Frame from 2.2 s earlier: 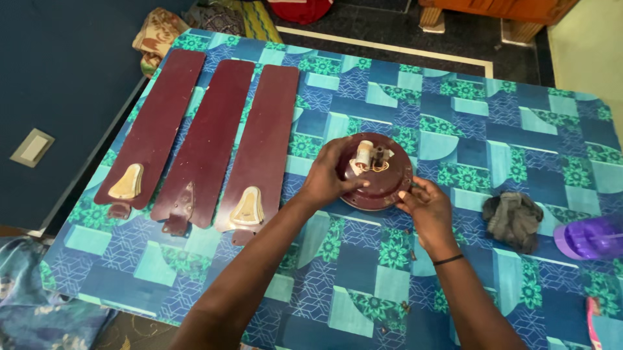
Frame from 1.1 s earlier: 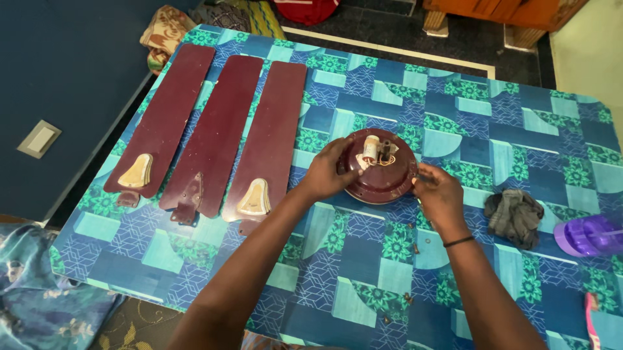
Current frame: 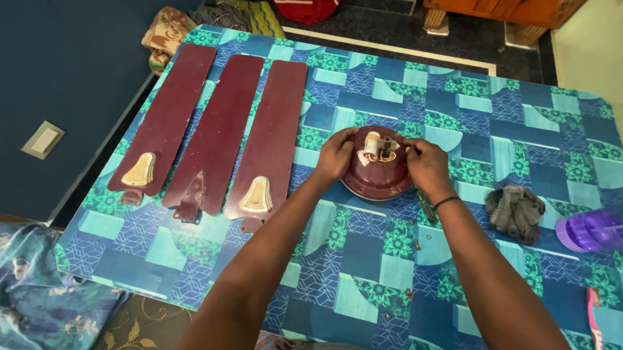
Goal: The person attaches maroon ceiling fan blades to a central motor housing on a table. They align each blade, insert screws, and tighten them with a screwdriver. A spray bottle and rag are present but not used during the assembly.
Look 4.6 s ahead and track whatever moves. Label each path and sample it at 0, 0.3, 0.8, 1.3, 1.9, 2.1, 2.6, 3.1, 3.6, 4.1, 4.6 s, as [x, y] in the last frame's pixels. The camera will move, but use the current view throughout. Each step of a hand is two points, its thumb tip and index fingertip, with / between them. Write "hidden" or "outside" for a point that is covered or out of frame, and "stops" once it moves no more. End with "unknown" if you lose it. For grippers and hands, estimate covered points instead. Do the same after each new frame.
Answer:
purple spray bottle with yellow trigger: [599, 230] [599, 230] [599, 230] [599, 230] [599, 230] [599, 230] [599, 230] [599, 230] [599, 230] [599, 230] [617, 208]
left hand: [348, 142]/[355, 128] [343, 138]/[354, 128] [347, 131]/[356, 119] [320, 124]/[317, 111] [298, 141]/[275, 114] [299, 146]/[273, 111] [300, 144]/[273, 109] [304, 146]/[275, 111] [348, 95]/[338, 61] [591, 228]/[614, 184] [599, 225]/[598, 180]
right hand: [411, 150]/[405, 143] [409, 153]/[406, 142] [412, 149]/[409, 140] [410, 153]/[412, 142] [413, 175]/[415, 160] [423, 179]/[426, 163] [452, 198]/[454, 180] [537, 209]/[540, 206] outside [619, 247]/outside [595, 234]/outside

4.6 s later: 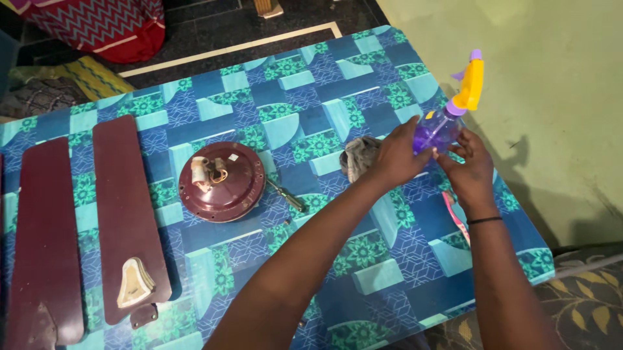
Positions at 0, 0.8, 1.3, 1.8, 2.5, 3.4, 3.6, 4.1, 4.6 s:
maroon fan blade with cream ornament: [128, 216] [128, 216] [128, 216] [128, 216] [128, 216] [128, 216] [138, 218] [125, 219] [78, 172]
purple spray bottle with yellow trigger: [440, 128] [381, 89] [216, 79] [133, 110] [112, 103] [114, 115] stops
left hand: [432, 151]/[415, 114] [381, 125]/[357, 88] [243, 110]/[202, 77] [175, 119]/[137, 98] [159, 111]/[128, 102] [157, 206]/[88, 187] [171, 226]/[97, 203] [154, 226]/[79, 209] [130, 204]/[25, 166]
right hand: [436, 157]/[457, 129] [375, 125]/[388, 91] [250, 118]/[248, 78] [195, 131]/[190, 96] [227, 131]/[217, 114] [268, 173]/[262, 155] [270, 191]/[266, 172] [283, 213]/[278, 194] [239, 237]/[230, 211]

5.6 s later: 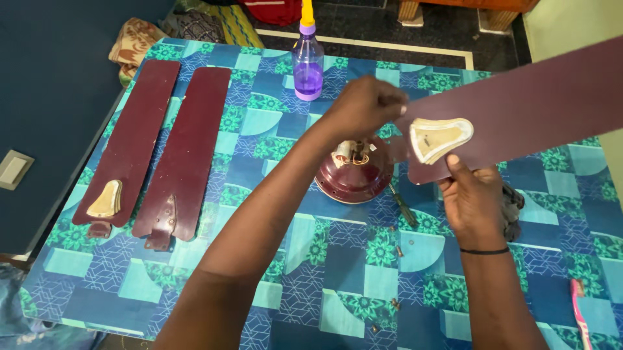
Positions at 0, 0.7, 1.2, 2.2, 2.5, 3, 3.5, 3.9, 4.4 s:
maroon fan blade with cream ornament: [531, 107] [530, 167] [518, 176] [506, 181] [504, 179] [504, 179] [503, 178] [502, 177] [530, 149]
left hand: [403, 110]/[403, 95] [374, 153]/[386, 126] [364, 166]/[376, 140] [357, 179]/[364, 143] [359, 179]/[371, 133] [372, 178]/[385, 154] [376, 191]/[380, 167] [372, 192]/[378, 174] [389, 179]/[387, 152]
right hand: [451, 156]/[456, 136] [454, 184]/[464, 167] [442, 185]/[450, 173] [439, 186]/[446, 174] [438, 185]/[445, 174] [436, 184]/[442, 173] [435, 183]/[438, 173] [434, 185]/[436, 175] [453, 185]/[456, 163]

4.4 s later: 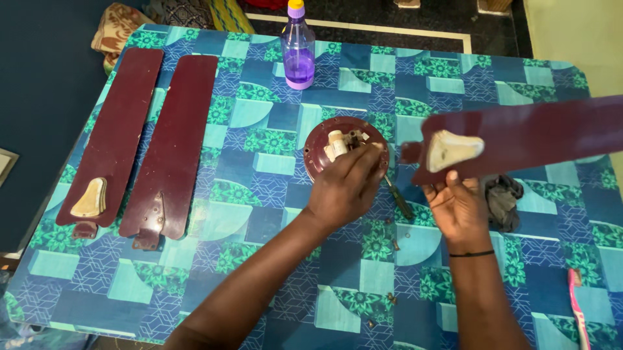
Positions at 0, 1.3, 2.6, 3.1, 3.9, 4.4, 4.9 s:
maroon fan blade with cream ornament: [531, 136] [522, 168] [510, 170] [505, 169] [497, 172] stops
left hand: [383, 171]/[380, 142] [363, 160]/[350, 119] [393, 216]/[399, 188] [383, 191]/[388, 166] [373, 189]/[387, 168] stops
right hand: [450, 174]/[452, 151] [485, 181]/[495, 164] [467, 176]/[478, 161] [461, 172]/[467, 162] [463, 184]/[461, 178] [392, 247]/[396, 239] [394, 245]/[394, 240]

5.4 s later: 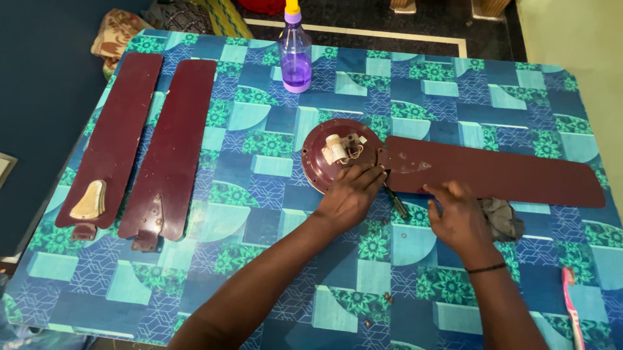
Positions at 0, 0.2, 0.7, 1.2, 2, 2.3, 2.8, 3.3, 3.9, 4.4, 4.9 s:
small metal screw: hidden hidden hidden hidden hidden hidden hidden hidden [400, 171] [394, 164] [452, 208]
right hand: [428, 201]/[426, 184] [423, 206]/[426, 181] [430, 195]/[420, 182] [430, 197]/[420, 182] [432, 197]/[421, 181] [430, 199]/[421, 182] [431, 200]/[420, 182] [432, 197]/[422, 182] [413, 176]/[411, 162] [402, 169]/[399, 160] [461, 215]/[454, 209]

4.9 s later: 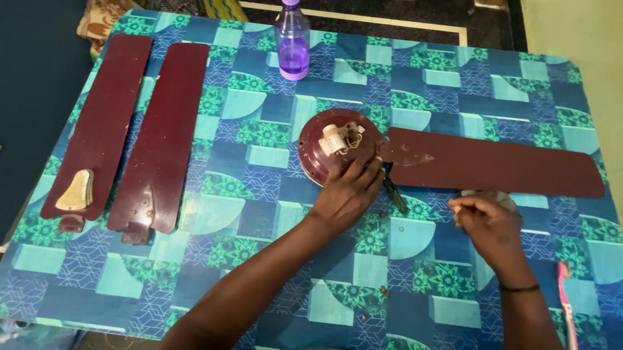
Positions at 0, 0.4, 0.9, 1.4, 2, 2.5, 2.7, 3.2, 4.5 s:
small metal screw: [451, 203] [450, 229] [438, 230] [430, 230] [420, 229] [417, 227] [417, 225] [415, 225] [412, 229]
left hand: [367, 190]/[381, 167] [383, 227]/[389, 219] [392, 229]/[392, 229] [397, 232]/[394, 230] [414, 233]/[414, 229] [412, 227]/[415, 222] [412, 226]/[417, 220] [410, 224]/[416, 221] [405, 228]/[411, 221]
right hand: [459, 209]/[452, 203] [454, 237]/[453, 226] [438, 236]/[439, 226] [454, 230]/[456, 219] [427, 234]/[429, 223] [423, 230]/[424, 219] [423, 228]/[424, 218] [422, 226]/[423, 218] [417, 234]/[416, 222]

